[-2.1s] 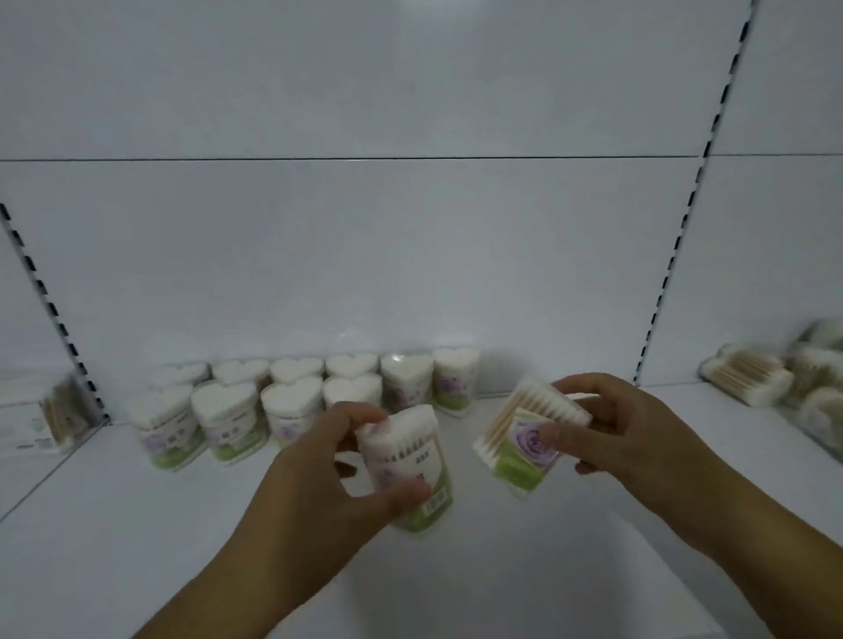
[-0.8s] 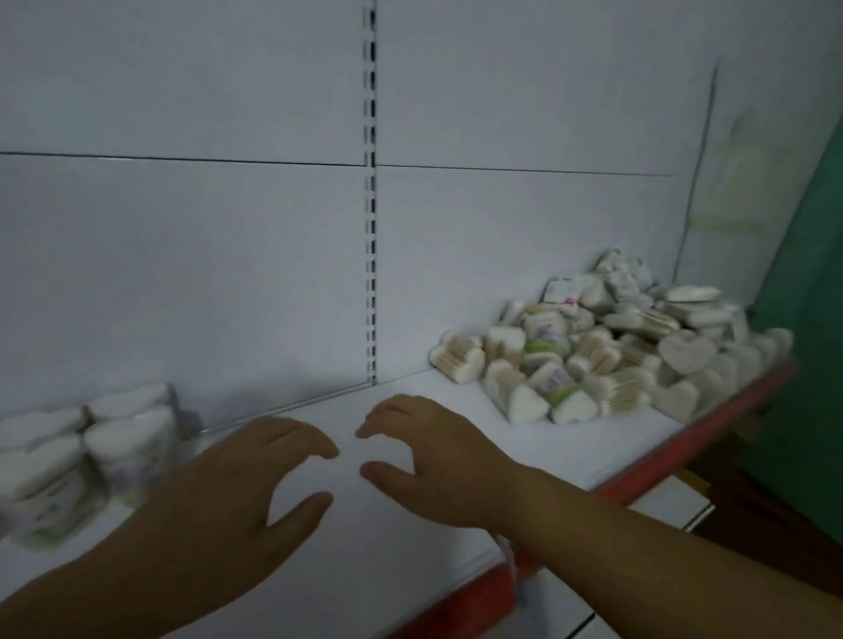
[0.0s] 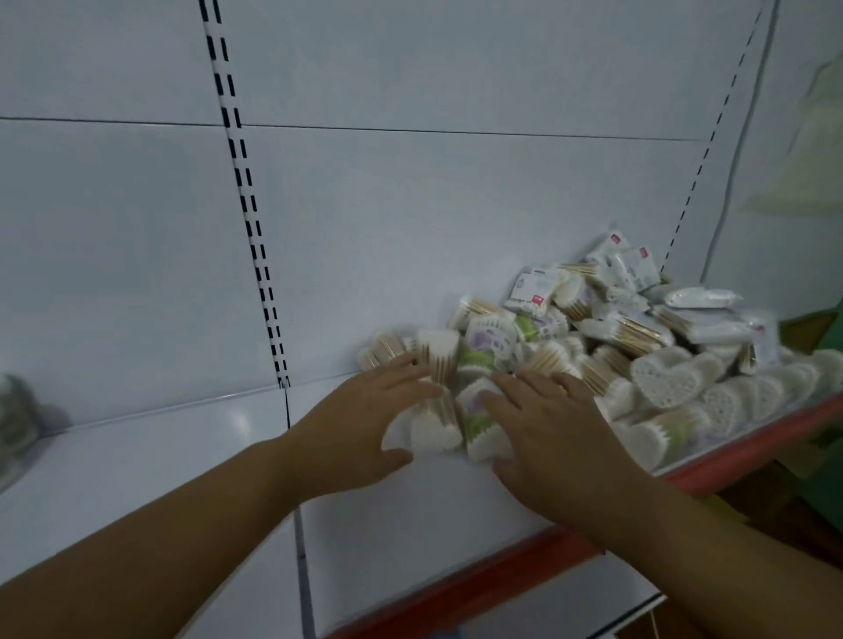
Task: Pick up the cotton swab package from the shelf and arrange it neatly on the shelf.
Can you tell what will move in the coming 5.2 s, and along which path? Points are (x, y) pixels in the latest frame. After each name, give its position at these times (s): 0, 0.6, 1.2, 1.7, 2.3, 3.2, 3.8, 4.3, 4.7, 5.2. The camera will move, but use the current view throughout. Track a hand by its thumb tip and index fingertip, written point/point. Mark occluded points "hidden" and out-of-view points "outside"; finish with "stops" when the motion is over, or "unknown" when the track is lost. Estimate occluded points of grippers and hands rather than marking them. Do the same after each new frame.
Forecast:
heart-shaped cotton swab tub: (433, 422) (384, 407) outside hidden hidden outside outside outside outside outside
heart-shaped cotton swab tub: (483, 420) (474, 405) outside hidden hidden hidden hidden outside outside outside
left hand: (413, 460)/(443, 389) (401, 446)/(379, 397) outside unknown
right hand: (511, 485)/(492, 424) (468, 456)/(460, 422) (293, 556)/(200, 576) unknown

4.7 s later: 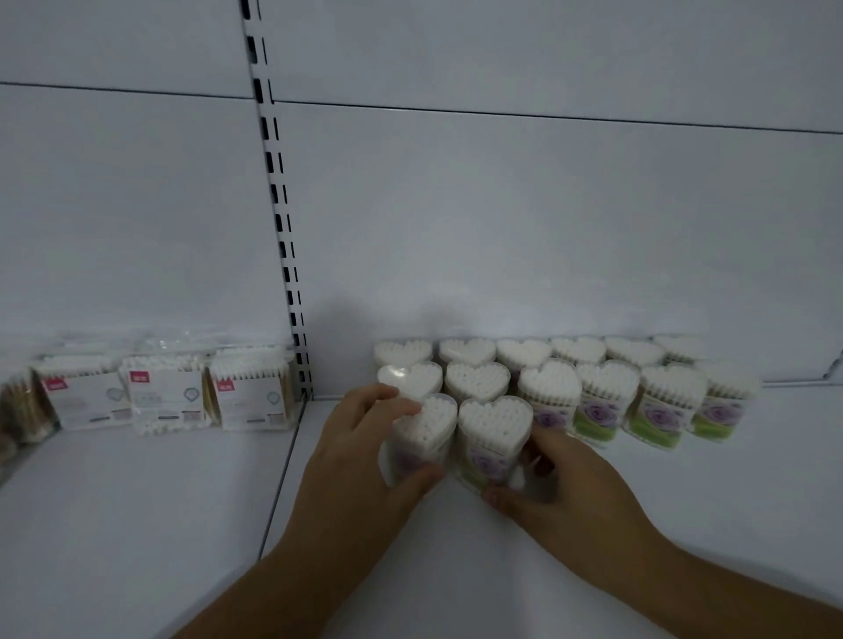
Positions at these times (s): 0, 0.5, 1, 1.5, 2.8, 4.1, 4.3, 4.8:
heart-shaped cotton swab tub: (493, 440) (487, 434) hidden hidden hidden (468, 425) stops
heart-shaped cotton swab tub: hidden hidden hidden outside outside outside (674, 532) (587, 436)
heart-shaped cotton swab tub: hidden hidden hidden hidden outside (789, 516) (712, 486) (649, 443)
left hand: (441, 471)/(426, 408) (425, 450)/(414, 398) outside outside outside outside/(793, 542) (712, 513)/(681, 471) (649, 440)/(617, 419)
right hand: (484, 494)/(504, 462) (472, 481)/(496, 447) outside outside outside outside (772, 561)/(744, 459) (691, 467)/(668, 430)

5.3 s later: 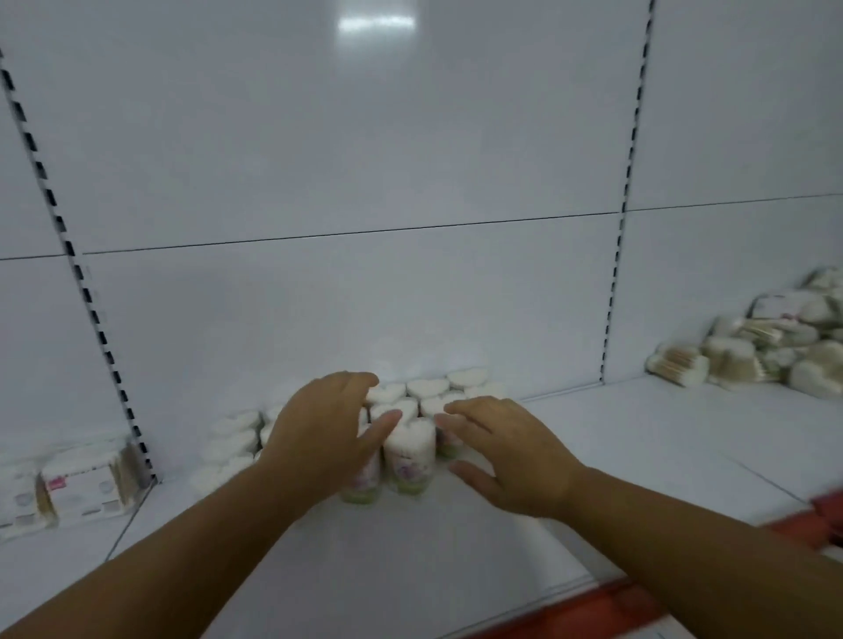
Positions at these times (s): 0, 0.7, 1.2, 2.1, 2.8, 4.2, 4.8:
heart-shaped cotton swab tub: hidden (818, 357) (751, 353) outside (628, 512) (472, 439) (462, 438)
heart-shaped cotton swab tub: hidden hidden (815, 380) (779, 402) (659, 471) (509, 437) (511, 428)
left hand: (400, 411)/(377, 392) (789, 407)/(745, 359) (777, 363)/(726, 330) outside/(765, 376) (655, 529)/(589, 489) (493, 447)/(466, 411) (430, 454)/(443, 399)
right hand: (449, 466)/(439, 425) outside outside/(828, 382) (826, 377)/(806, 384) (728, 450)/(646, 459) (539, 428)/(521, 394) (534, 428)/(517, 390)

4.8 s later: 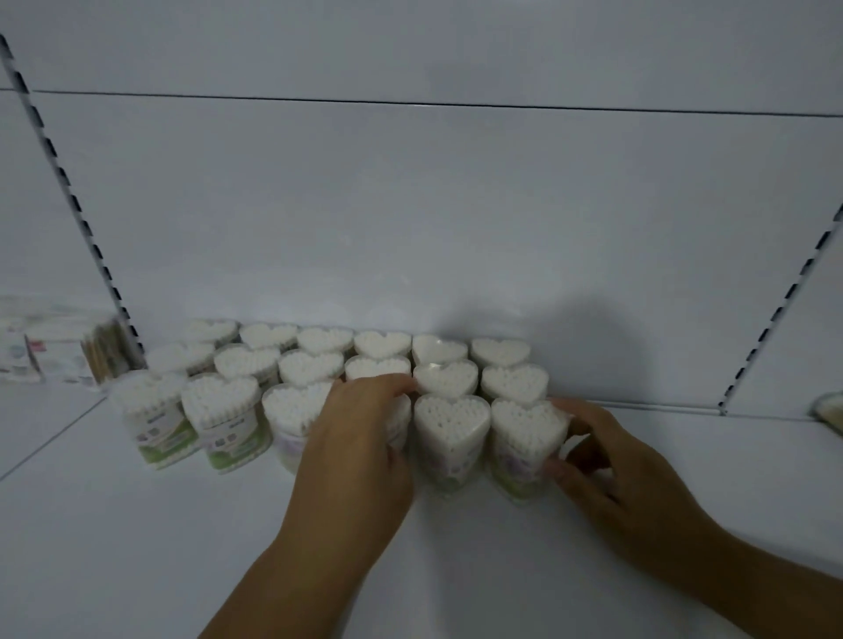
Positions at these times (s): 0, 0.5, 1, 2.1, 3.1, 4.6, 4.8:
heart-shaped cotton swab tub: outside outside outside outside outside (103, 467) (126, 462)
heart-shaped cotton swab tub: outside outside outside outside outside (217, 480) (214, 468)
right hand: (548, 469)/(543, 400) (606, 448)/(613, 388) outside outside outside (162, 506)/(178, 457) (173, 487)/(194, 451)

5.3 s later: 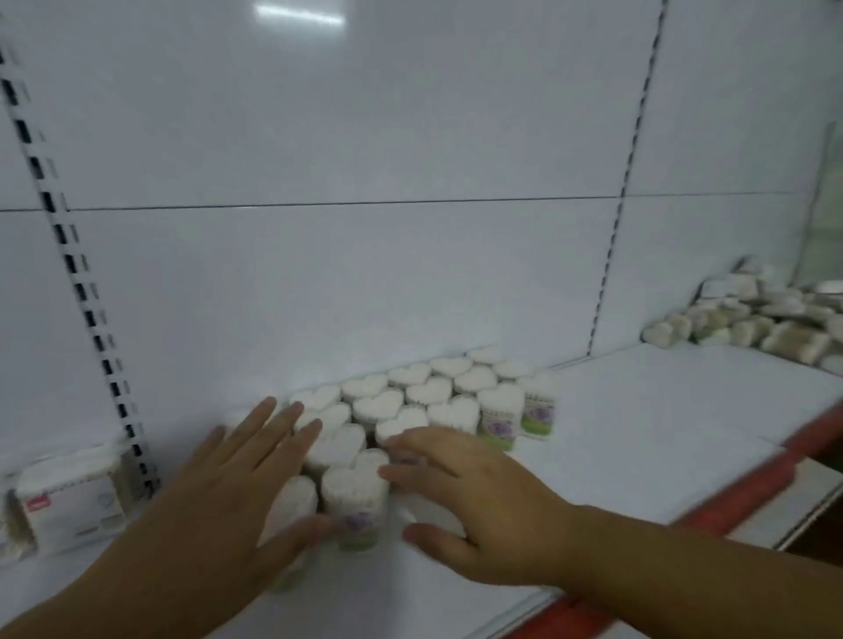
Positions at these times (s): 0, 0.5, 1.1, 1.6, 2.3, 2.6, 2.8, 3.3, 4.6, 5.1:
heart-shaped cotton swab tub: (671, 332) (671, 332) (671, 332) (679, 339) (737, 319) (804, 362) (836, 421) (667, 596) (473, 470) hidden
heart-shaped cotton swab tub: (692, 323) (692, 323) (692, 323) (700, 329) (710, 310) (798, 345) (770, 384) (713, 459) (518, 438) hidden
left hand: (330, 500)/(319, 428) (751, 392)/(720, 351) (735, 371)/(712, 337) (690, 343)/(670, 337) (742, 315)/(729, 321) (828, 357)/(770, 350) outside/(779, 397) (678, 589)/(609, 538) (558, 411)/(491, 384) outside/(824, 332)
right hand: (405, 525)/(383, 470) outside (834, 405)/(806, 371) (717, 336)/(724, 324) (743, 304)/(767, 317) outside/(814, 348) outside/(798, 391) (812, 462)/(694, 435) (557, 454)/(544, 421) outside

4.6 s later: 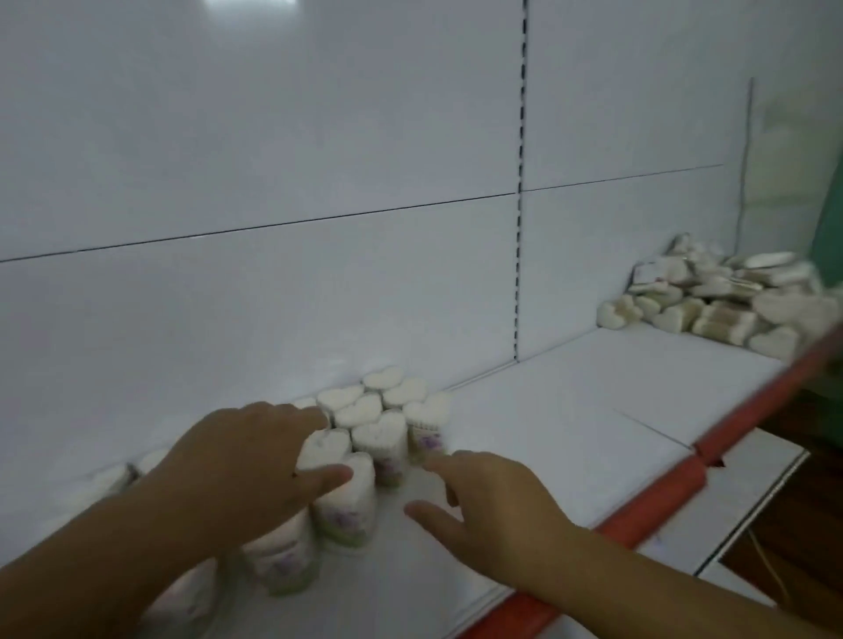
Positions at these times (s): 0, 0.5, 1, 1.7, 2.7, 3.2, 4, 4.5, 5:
flat white cotton swab packet: hidden hidden hidden (759, 228) (695, 229) (688, 218) (676, 207) (657, 317) outside
flat white cotton swab packet: (777, 259) (777, 259) (777, 259) (770, 249) (720, 240) (705, 227) (673, 227) (628, 332) (329, 538)
flat white cotton swab packet: hidden hidden hidden (792, 199) (792, 199) (792, 199) (811, 163) (760, 262) (544, 426)
left hand: (366, 470)/(342, 428) (763, 353)/(723, 321) (756, 308)/(753, 299) (743, 234)/(755, 234) (688, 236)/(689, 230) (700, 220)/(685, 228) (686, 228)/(664, 218) (655, 320)/(621, 318) outside
right hand: (401, 507)/(410, 461) outside outside (770, 248)/(762, 251) (716, 244)/(720, 230) (706, 223)/(709, 207) (724, 183)/(724, 173) (671, 287)/(649, 283) (404, 432)/(395, 417)

